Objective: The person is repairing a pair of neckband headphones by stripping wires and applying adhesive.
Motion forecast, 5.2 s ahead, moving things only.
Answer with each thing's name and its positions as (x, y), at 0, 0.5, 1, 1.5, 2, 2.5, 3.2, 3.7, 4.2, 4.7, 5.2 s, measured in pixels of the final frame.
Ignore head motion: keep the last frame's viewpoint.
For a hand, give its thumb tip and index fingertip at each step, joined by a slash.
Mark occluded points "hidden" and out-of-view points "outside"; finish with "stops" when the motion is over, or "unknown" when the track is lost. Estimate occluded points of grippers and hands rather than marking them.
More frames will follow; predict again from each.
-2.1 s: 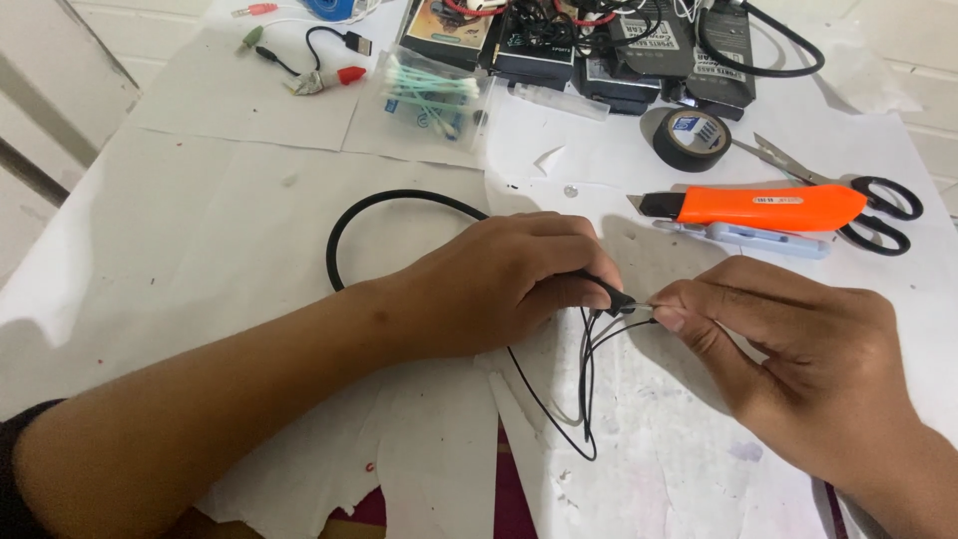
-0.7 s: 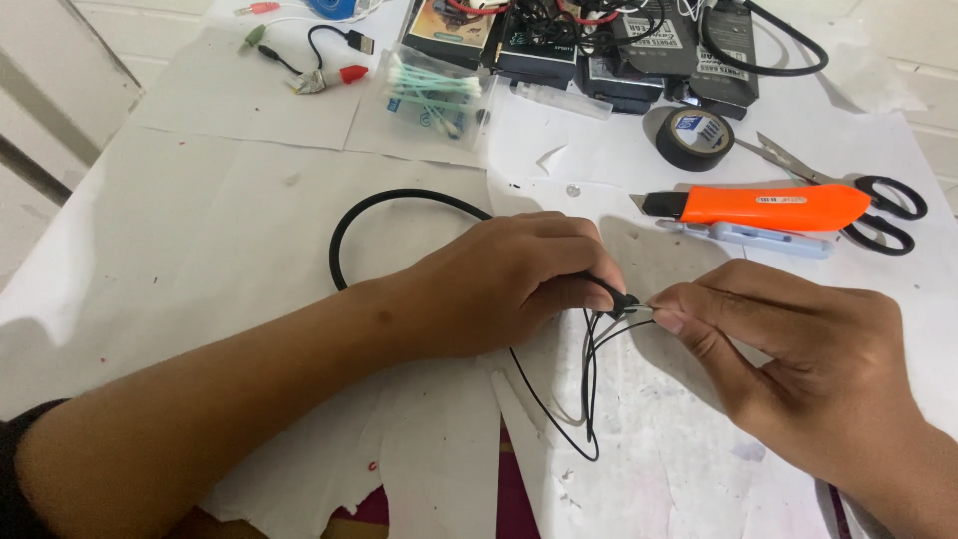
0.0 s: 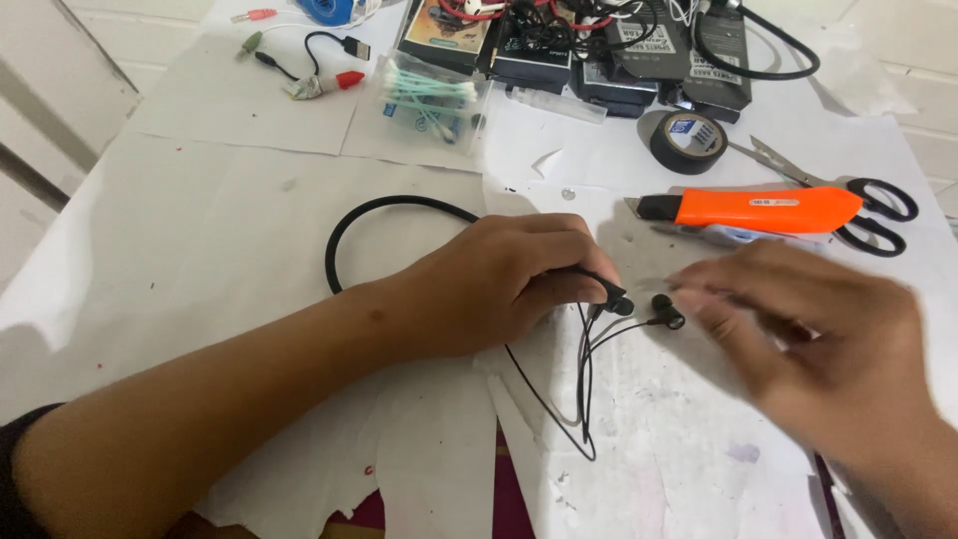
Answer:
black neckband headphones: (452, 210) (451, 210) (470, 212) (467, 201) (513, 197) (493, 192) (489, 190) (483, 187) (486, 189) stops
metal tweezers: (689, 287) (767, 252) (731, 269) hidden hidden hidden hidden hidden hidden hidden (716, 290)
left hand: (597, 289)/(613, 285) (597, 292)/(625, 276) (606, 281)/(641, 252) (615, 273)/(636, 216) (670, 253)/(670, 189) (616, 248)/(642, 208) (598, 237)/(639, 216) (616, 235)/(616, 222) (635, 237)/(621, 227) stops
right hand: (684, 296)/(680, 294) (756, 249)/(745, 254) (716, 268)/(713, 265) (661, 292)/(679, 233) (681, 243)/(695, 212) (677, 244)/(678, 203) (667, 241)/(685, 224) (663, 257)/(664, 211) (683, 244)/(673, 222) (682, 239)/(676, 221) (682, 236)/(673, 222)

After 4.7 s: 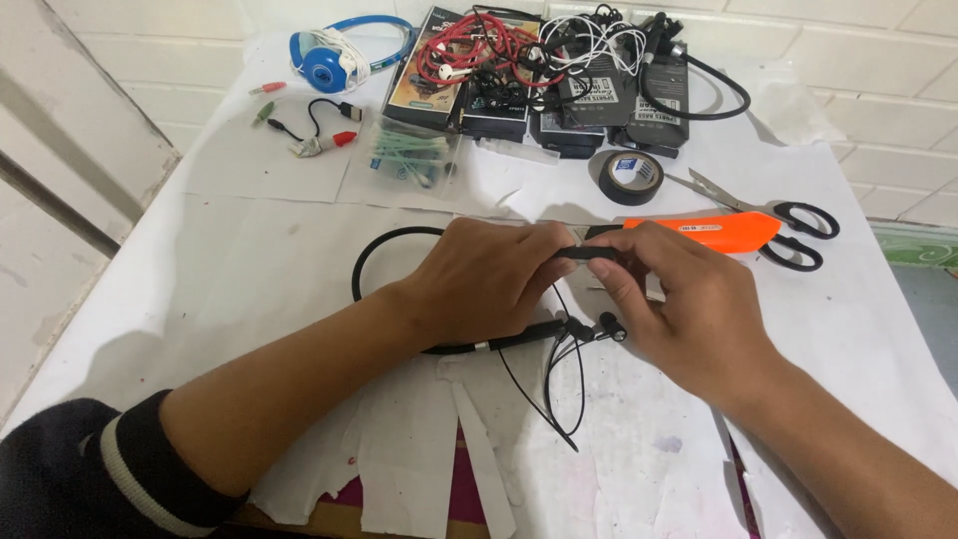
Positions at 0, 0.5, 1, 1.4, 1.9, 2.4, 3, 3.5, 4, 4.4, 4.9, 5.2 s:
light blue craft knife: (645, 258) (645, 258) (645, 258) (645, 258) (632, 264) (633, 241) (700, 244) (660, 246) (657, 262) (664, 261) (657, 276) (654, 276)
left hand: (562, 264)/(560, 250) (567, 264)/(558, 251) (559, 258)/(562, 235) (500, 221)/(520, 194) (567, 324)/(565, 309) (564, 337)/(559, 325) (551, 335)/(555, 331) stops
right hand: (601, 264)/(599, 249) (604, 261)/(601, 249) (614, 260)/(606, 228) (683, 227)/(662, 211) (646, 268)/(648, 225) (638, 256)/(646, 246) (698, 274)/(657, 203) (610, 280)/(601, 290) (605, 295)/(592, 303) (610, 296)/(602, 309) (598, 313)/(591, 333) (596, 313)/(589, 330)

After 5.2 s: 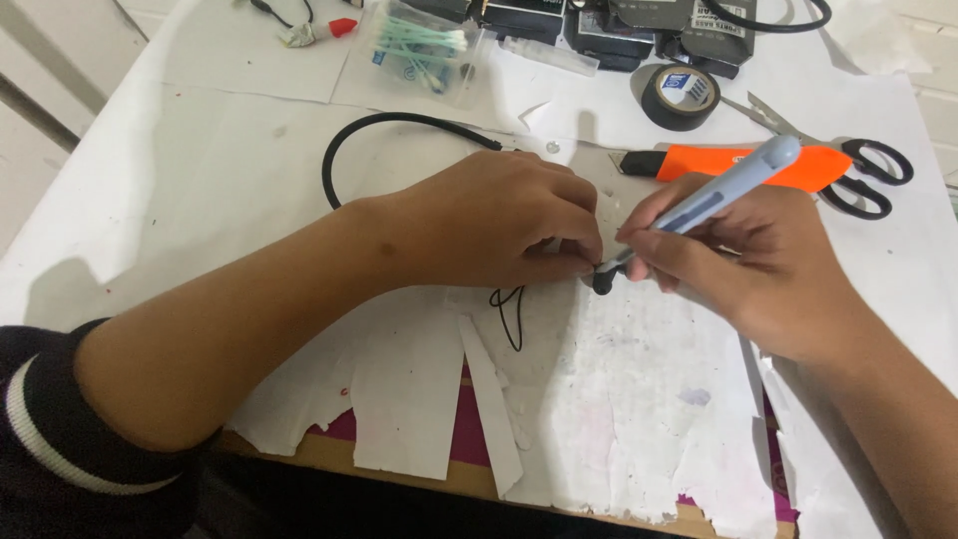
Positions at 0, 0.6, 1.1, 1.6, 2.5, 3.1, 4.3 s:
light blue craft knife: (709, 199) (721, 191) (742, 184) (704, 205) (733, 197) (732, 200) (727, 204)
right hand: (640, 237)/(629, 257) (649, 223)/(641, 237) (667, 216)/(653, 227) (635, 245)/(625, 262) (653, 232)/(645, 248) (657, 238)/(646, 244) (643, 239)/(641, 257)

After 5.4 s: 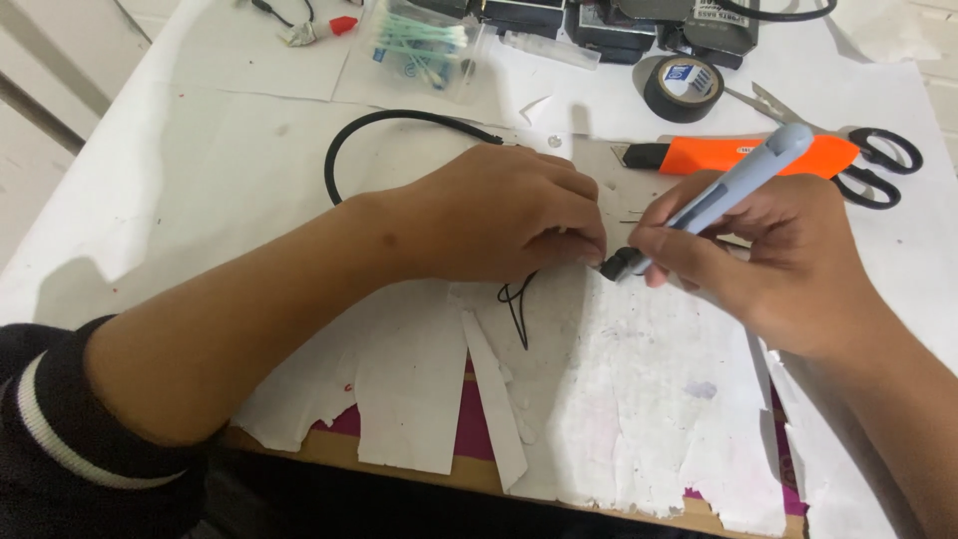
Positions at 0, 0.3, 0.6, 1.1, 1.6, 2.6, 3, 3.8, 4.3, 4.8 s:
black neckband headphones: (461, 127) (440, 131) (472, 161) (472, 161) (472, 161) (510, 112) (511, 119) stops
light blue craft knife: (723, 196) (832, 165) (629, 497) outside outside (827, 164) (800, 184) (793, 198) (800, 197) (789, 197)
left hand: (589, 246)/(596, 255) (592, 251)/(596, 259) (645, 61)/(625, 89) outside (671, 197)/(638, 201) (653, 262)/(652, 233) (646, 259)/(660, 213) (648, 264)/(645, 239) (639, 252)/(648, 232) (638, 252)/(642, 238)
right hand: (641, 237)/(641, 254) (736, 163)/(713, 158) (530, 433)/(541, 396) outside outside (771, 130)/(740, 188) (733, 150)/(701, 212) (723, 161)/(695, 224) (726, 159)/(700, 223) (717, 161)/(690, 226)

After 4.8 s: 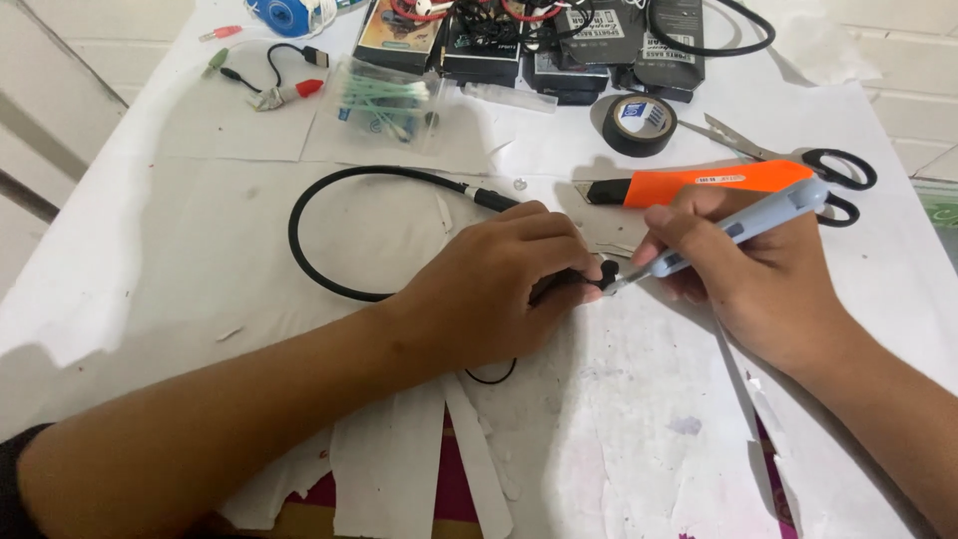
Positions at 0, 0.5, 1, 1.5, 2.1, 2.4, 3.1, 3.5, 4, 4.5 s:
right hand: (657, 204)/(641, 265) (664, 190)/(647, 252) (665, 193)/(651, 258) (661, 191)/(642, 254) (647, 201)/(637, 259) (661, 197)/(653, 260) (660, 190)/(651, 256) (666, 185)/(652, 253) (647, 201)/(641, 263) (664, 188)/(651, 255)

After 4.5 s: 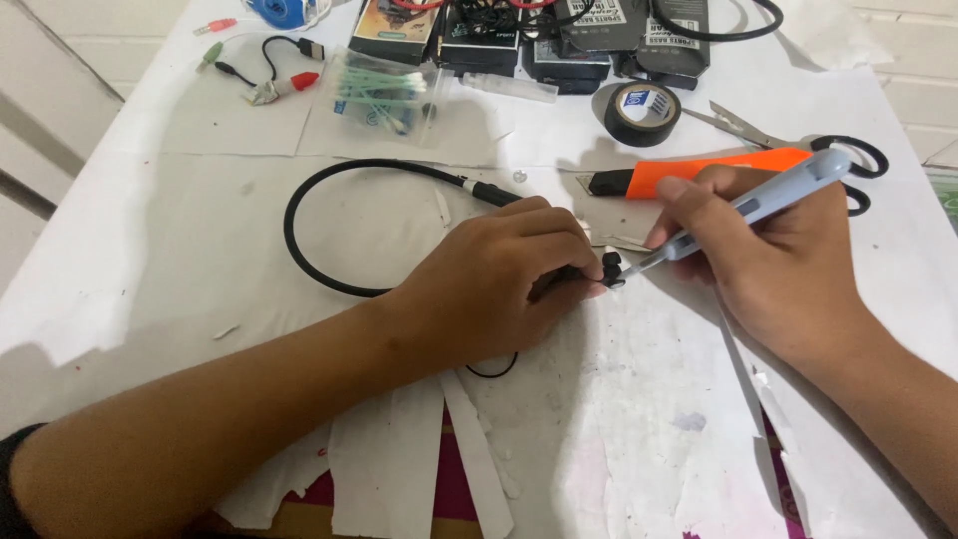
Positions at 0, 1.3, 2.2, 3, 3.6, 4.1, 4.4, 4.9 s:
light blue craft knife: (744, 208) (747, 208) (747, 202) (767, 207) (742, 205) stops
right hand: (667, 175)/(654, 245) (671, 174)/(659, 245) (672, 166)/(655, 239) (688, 166)/(680, 235) (669, 168)/(652, 238) (670, 170)/(656, 241) (672, 170)/(662, 245) (670, 168)/(654, 241)

